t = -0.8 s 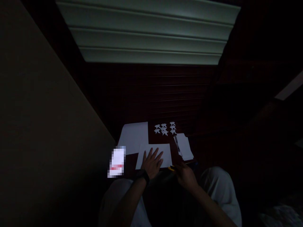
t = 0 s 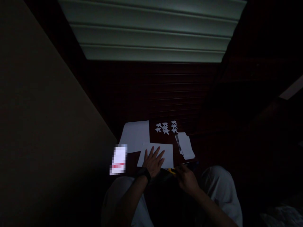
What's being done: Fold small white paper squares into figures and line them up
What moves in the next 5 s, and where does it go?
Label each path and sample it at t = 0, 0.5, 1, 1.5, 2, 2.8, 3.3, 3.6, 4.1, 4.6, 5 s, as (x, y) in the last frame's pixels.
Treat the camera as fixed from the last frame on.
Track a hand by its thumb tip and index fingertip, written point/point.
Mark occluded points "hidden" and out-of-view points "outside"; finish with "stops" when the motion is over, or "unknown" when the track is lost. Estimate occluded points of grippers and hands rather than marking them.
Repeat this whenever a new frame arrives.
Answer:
yellow utility knife: (173, 172) (172, 171) (173, 168) (171, 169) (170, 171) (171, 169) (169, 169) (169, 170) (167, 171) stops
left hand: (163, 160)/(165, 151) (163, 160)/(164, 151) (158, 157)/(159, 149) (159, 158)/(160, 149) unknown
right hand: (177, 175)/(174, 169) (177, 174)/(174, 168) (177, 171)/(175, 167) (177, 172)/(174, 167) (174, 174)/(172, 171) (176, 172)/(174, 166) (173, 172)/(171, 167) (174, 174)/(171, 168) (172, 174)/(170, 170) stops

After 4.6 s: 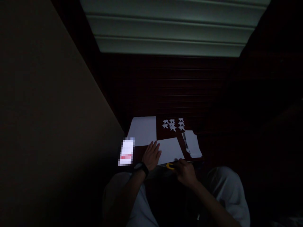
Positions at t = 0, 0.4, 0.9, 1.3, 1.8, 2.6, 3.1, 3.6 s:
yellow utility knife: (171, 166) (171, 165) (168, 165) (168, 166) (168, 167) (165, 168) (193, 144) (193, 138)
left hand: (160, 152)/(161, 144) (158, 153)/(159, 144) (158, 153)/(159, 144) (158, 153)/(159, 144) (158, 151)/(160, 143) (157, 149)/(159, 141) (159, 147)/(160, 139) (168, 165)/(171, 156)
right hand: (175, 169)/(174, 167) (175, 168)/(174, 165) (174, 169)/(173, 166) (173, 169)/(171, 165) (173, 170)/(171, 166) (170, 171)/(168, 168) (194, 147)/(197, 147) (192, 140)/(197, 140)

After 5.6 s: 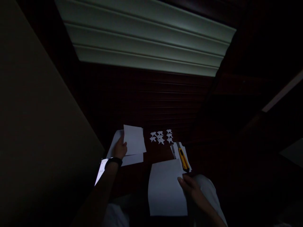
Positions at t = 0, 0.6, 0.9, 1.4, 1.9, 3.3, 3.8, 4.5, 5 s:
white paper sheet: (167, 188) (166, 188) (166, 182) (160, 151) (157, 142) (150, 137) (153, 142) stops
left hand: (127, 143)/(124, 135) (142, 151)/(141, 149) (153, 166)/(155, 167) (143, 142)/(146, 143) (141, 132)/(142, 135) (143, 132)/(144, 137) (150, 138)/(149, 135) (151, 138)/(151, 134) (151, 139)/(151, 136)
right hand: (181, 179)/(179, 183) (182, 179)/(187, 183) (179, 171)/(181, 175) (169, 141)/(170, 144) (161, 136)/(161, 138) (157, 136)/(152, 133) (154, 135)/(156, 130) (157, 132)/(156, 132) (156, 135)/(155, 134)

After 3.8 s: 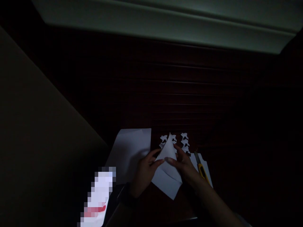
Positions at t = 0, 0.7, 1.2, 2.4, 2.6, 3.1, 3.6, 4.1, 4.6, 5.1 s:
white paper sheet: (168, 169) (170, 170) (170, 172) (172, 179) (172, 179) (171, 181) (169, 184) (171, 186) (174, 186) (173, 186)
left hand: (163, 160)/(161, 151) (165, 161)/(164, 151) (165, 161)/(165, 154) (167, 166)/(167, 158) (168, 167)/(168, 159) (168, 164)/(170, 154) (168, 165)/(171, 158) (167, 165)/(170, 158) (169, 167)/(170, 160) (168, 169)/(171, 162)
right hand: (171, 159)/(173, 144) (176, 151)/(172, 148) (173, 156)/(171, 151) (182, 151)/(184, 144) (182, 151)/(183, 144) (177, 153)/(179, 146) (174, 155)/(177, 147) (176, 153)/(173, 152) (176, 150)/(175, 156) (176, 153)/(176, 156)

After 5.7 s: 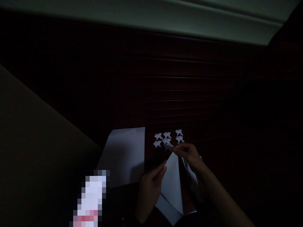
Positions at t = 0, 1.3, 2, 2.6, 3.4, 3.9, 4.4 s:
white paper sheet: (171, 187) (166, 189) (166, 190) (169, 191) stops
left hand: (165, 169)/(167, 162) (159, 165)/(160, 156) (160, 166)/(161, 158) (164, 168)/(164, 158) (164, 168)/(165, 159) (164, 168)/(164, 163) (164, 168)/(165, 160)
right hand: (174, 150)/(175, 151) (167, 155)/(164, 163) (164, 156)/(164, 159) (168, 154)/(168, 155) stops

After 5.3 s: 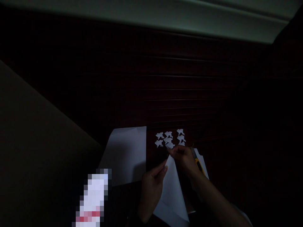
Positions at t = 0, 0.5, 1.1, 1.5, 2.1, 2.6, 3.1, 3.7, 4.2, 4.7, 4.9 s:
white paper sheet: (171, 192) (171, 193) (170, 191) (170, 191) (170, 193) (169, 193) (169, 193) (167, 188) (167, 186) (167, 185) (166, 181)
left hand: (167, 168)/(168, 160) (167, 169)/(169, 161) (162, 165)/(163, 158) (162, 166)/(163, 159) (165, 168)/(168, 165) (164, 168)/(166, 165) (165, 168)/(167, 166) (160, 164)/(161, 162) (159, 164)/(161, 156) (159, 163)/(159, 155) (158, 163)/(158, 156)
right hand: (170, 152)/(172, 154) (171, 153)/(173, 154) (167, 155)/(168, 160) (167, 155)/(169, 160) (172, 150)/(173, 153) (168, 156)/(171, 158) (170, 154)/(174, 157) (167, 155)/(169, 161) (168, 153)/(172, 164) stops

